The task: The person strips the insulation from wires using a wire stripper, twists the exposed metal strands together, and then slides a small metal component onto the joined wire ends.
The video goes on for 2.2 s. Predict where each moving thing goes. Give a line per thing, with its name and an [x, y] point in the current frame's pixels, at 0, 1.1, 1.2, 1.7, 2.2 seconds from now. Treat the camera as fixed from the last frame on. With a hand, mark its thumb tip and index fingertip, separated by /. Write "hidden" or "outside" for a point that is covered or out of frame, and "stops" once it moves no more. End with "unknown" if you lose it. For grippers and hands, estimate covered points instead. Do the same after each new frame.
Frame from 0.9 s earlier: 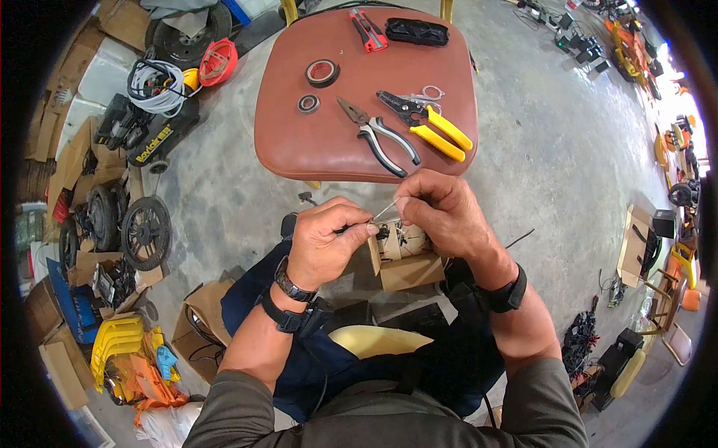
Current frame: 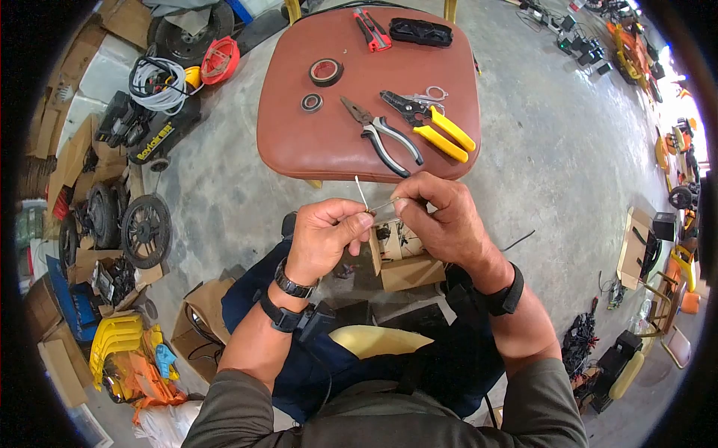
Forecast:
thin black wire with stripped end: [366, 209] [373, 216] [375, 216] [365, 214] [377, 223]
left hand: [367, 216]/[370, 218] [373, 220]/[377, 224] [375, 221]/[376, 222] [373, 219]/[372, 216] [379, 228]/[377, 228]

